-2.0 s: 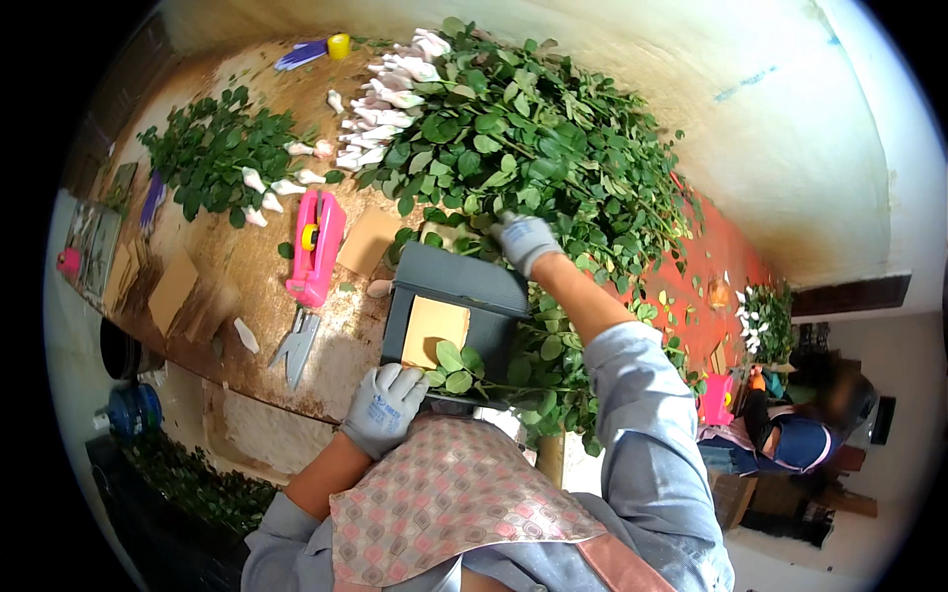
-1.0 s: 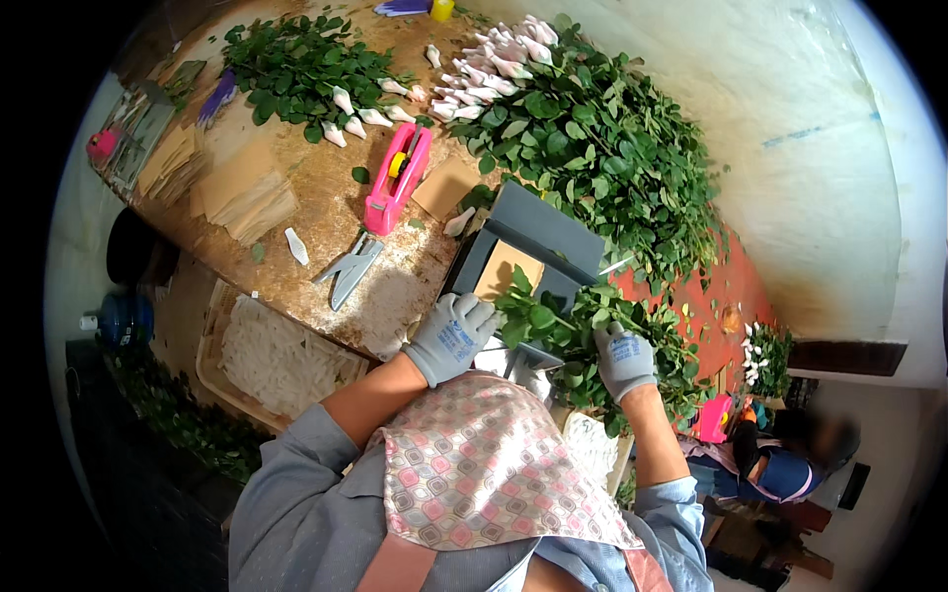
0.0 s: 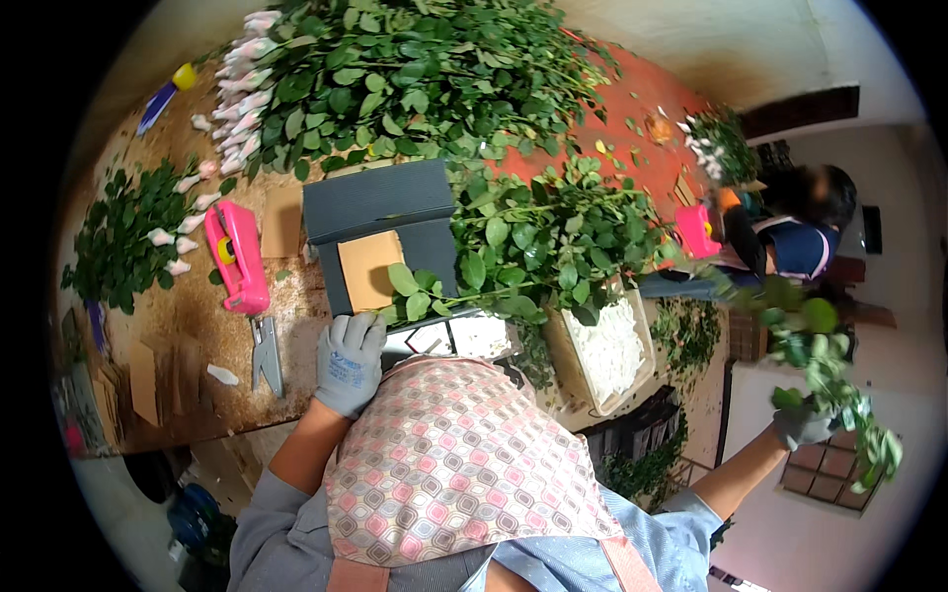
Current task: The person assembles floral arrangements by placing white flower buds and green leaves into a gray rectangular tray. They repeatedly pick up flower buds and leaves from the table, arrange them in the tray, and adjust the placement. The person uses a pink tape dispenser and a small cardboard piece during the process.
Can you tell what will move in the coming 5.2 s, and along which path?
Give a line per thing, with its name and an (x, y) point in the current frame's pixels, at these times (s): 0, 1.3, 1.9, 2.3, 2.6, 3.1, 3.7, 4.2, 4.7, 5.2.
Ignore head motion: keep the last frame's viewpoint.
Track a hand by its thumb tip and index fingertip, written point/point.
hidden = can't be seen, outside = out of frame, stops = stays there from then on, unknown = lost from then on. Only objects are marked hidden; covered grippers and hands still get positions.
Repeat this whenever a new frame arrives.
leafy pink rose stem: hidden (368, 9) outside (498, 246) (482, 246) (476, 276) (475, 279) (473, 276) (478, 280) (477, 283)
white mesh bud sleeve: hidden hidden (160, 66) (370, 257) (366, 254) (359, 308) (336, 310) (303, 282) stops
left hand: (377, 342)/(381, 322) (380, 355)/(381, 330) (378, 342)/(378, 328) (389, 339)/(391, 319) (384, 343)/(384, 320) (377, 345)/(377, 321) (296, 324)/(295, 318) (382, 346)/(382, 318) stops
right hand: (833, 392)/(844, 387) (370, 24)/(373, 8) outside (510, 258)/(505, 254) (478, 251)/(471, 230) (393, 299)/(374, 286) (385, 293)/(378, 283) (389, 295)/(380, 283) (392, 297)/(379, 290) (382, 48)/(376, 38)

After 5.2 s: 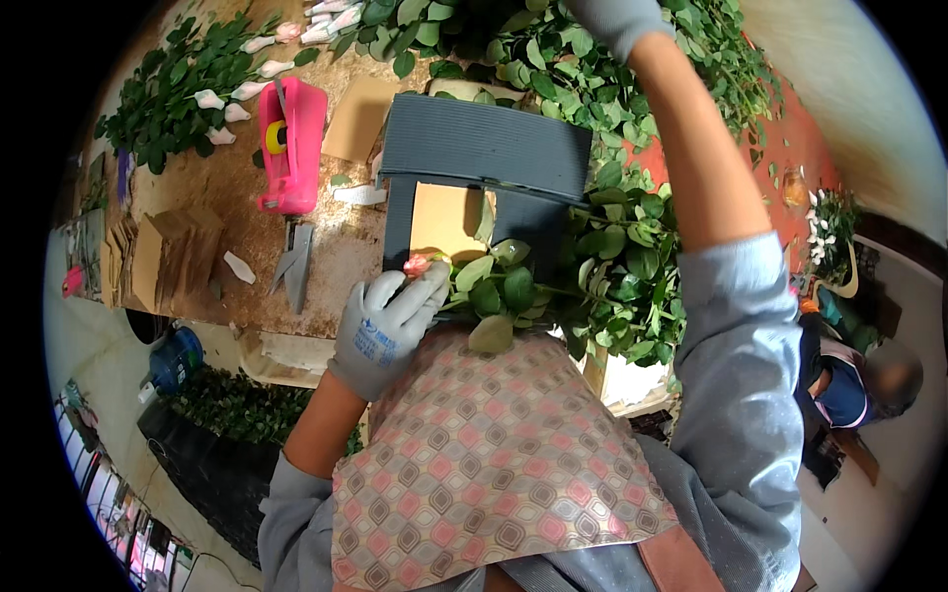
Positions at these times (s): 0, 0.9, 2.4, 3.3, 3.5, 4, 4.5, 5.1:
leafy pink rose stem: (570, 22) (615, 74) (566, 252) (564, 248) (566, 250) (567, 253) (580, 257) (585, 250)
white mesh bud sleeve: hidden (274, 140) (427, 232) (330, 271) stops
left hand: (426, 311)/(441, 285) (424, 315)/(438, 289) (407, 247)/(405, 222) (419, 304)/(432, 259) (427, 295)/(440, 259) (429, 288)/(441, 254) stops
right hand: outside (706, 114)/(685, 75) (465, 235)/(455, 214) (458, 233)/(453, 215) (459, 232)/(453, 216) (461, 238)/(455, 218) (493, 535)/(415, 527) outside/(364, 580)

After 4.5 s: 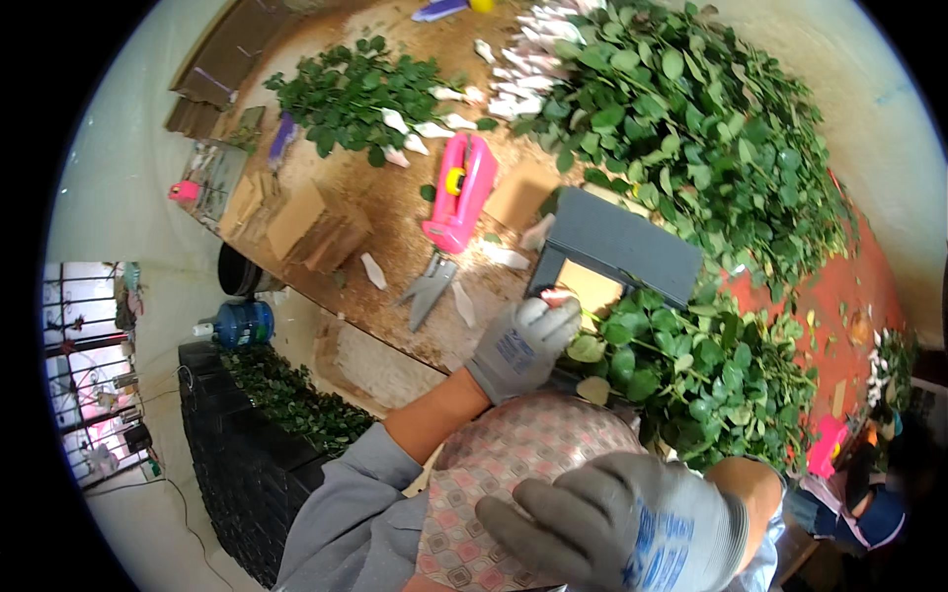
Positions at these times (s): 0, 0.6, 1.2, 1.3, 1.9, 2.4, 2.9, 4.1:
left hand: (556, 341)/(576, 321) (555, 340)/(575, 321) (543, 344)/(565, 320) (546, 345)/(561, 324) (543, 361)/(561, 335) (555, 364)/(566, 340) (555, 361)/(564, 339) (566, 348)/(575, 326)
right hand: (561, 534)/(501, 500) (476, 565)/(439, 522) (465, 395)/(454, 375) (535, 310)/(539, 296) (578, 309)/(581, 295) (578, 309)/(580, 295) (582, 312)/(585, 299) (587, 315)/(586, 298)

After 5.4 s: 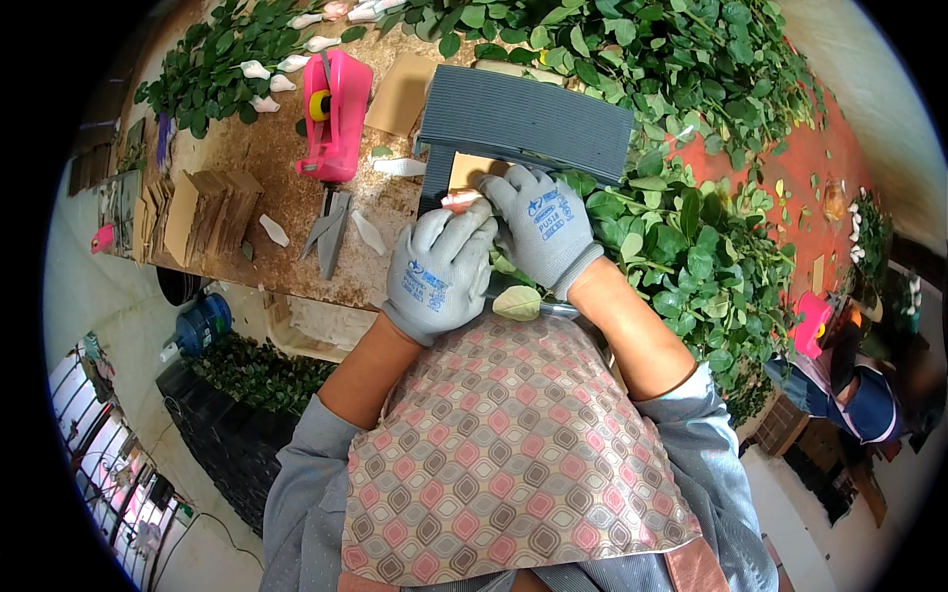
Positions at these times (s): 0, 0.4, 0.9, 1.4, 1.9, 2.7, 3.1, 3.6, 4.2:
leafy pink rose stem: (604, 237) (604, 235) (630, 238) stops
leafy pink rose stem: hidden hidden hidden outside (583, 26) (603, 76) outside (577, 38) (595, 53)
white mesh bud sleeve: hidden hidden hidden hidden outside (394, 63) (331, 0) (382, 36) (378, 55)
right hand: (500, 220)/(482, 184) (501, 221)/(485, 185) (511, 212)/(495, 160) outside (560, 33)/(559, 26) (598, 94)/(601, 80) (662, 9)/outside (556, 80)/(564, 58) (560, 111)/(559, 108)

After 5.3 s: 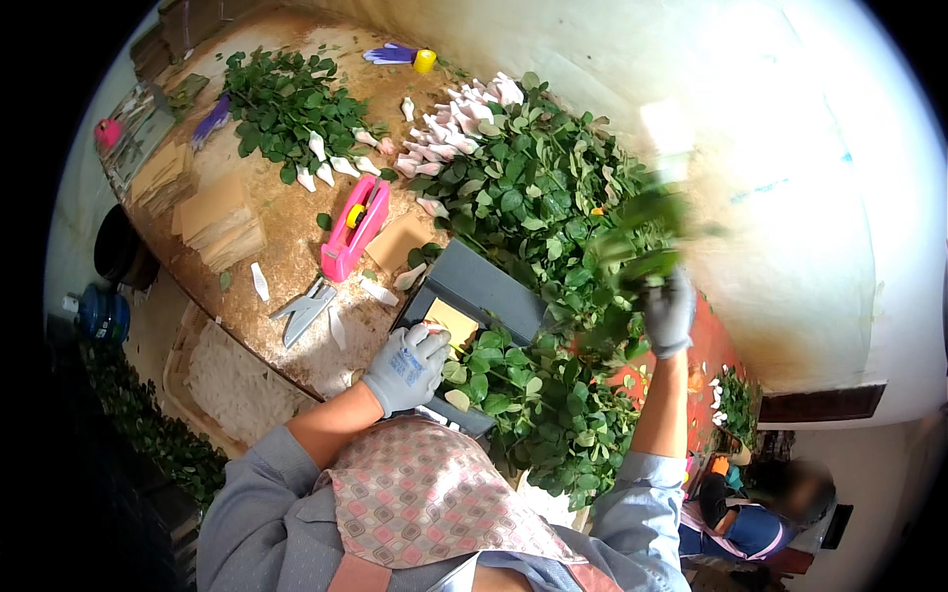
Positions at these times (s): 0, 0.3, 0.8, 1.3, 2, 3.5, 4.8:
leafy pink rose stem: (640, 259) (751, 255) (799, 290) (671, 211) (539, 363) (528, 365) (528, 357)
white mesh bud sleeve: (667, 130) (884, 206) (931, 267) (543, 116) (442, 316) (426, 313) (357, 341)
left hand: (435, 372)/(445, 350) (433, 372)/(443, 350) (436, 369)/(445, 349) (434, 367)/(444, 349) (436, 370)/(445, 350) (409, 304)/(416, 305) (430, 362)/(445, 337)
right hand: (654, 272)/(653, 264) (772, 256)/(781, 248) (824, 290)/(829, 280) (696, 237)/(696, 211) (537, 379)/(539, 370) (459, 326)/(463, 317) (496, 259)/(494, 243)

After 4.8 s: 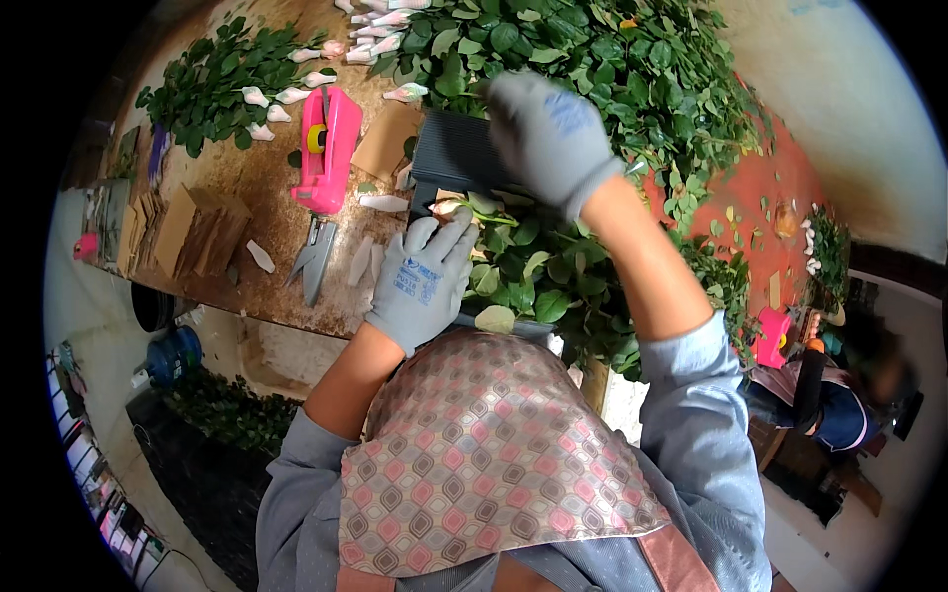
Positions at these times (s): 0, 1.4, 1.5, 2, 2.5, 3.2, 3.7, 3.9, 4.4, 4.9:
leafy pink rose stem: (578, 244) (588, 263) stops
leafy pink rose stem: (570, 107) (627, 250) (627, 247) (601, 247) (598, 248) (599, 251) (600, 243) (598, 240) (598, 239) (589, 244)
white mesh bud sleeve: (404, 92) (468, 199) (469, 197) (455, 204) (478, 226) (464, 211) (459, 210) (406, 202) (386, 219) (365, 237)
left hand: (459, 272)/(469, 236) (467, 274)/(477, 240) (466, 276)/(475, 242) (462, 283)/(470, 259) (461, 285)/(472, 256) (444, 237)/(448, 210) (413, 217)/(419, 215) (358, 211)/(362, 207) (456, 243)/(449, 218) (456, 243)/(446, 228)
right hand: (500, 118)/(492, 98) (650, 287)/(639, 268) (645, 284)/(640, 264) (486, 226)/(488, 203) (496, 240)/(489, 219) (494, 222)/(490, 201) (497, 211)/(489, 190) (497, 211)/(488, 188) (486, 224)/(481, 193) (464, 224)/(464, 207)

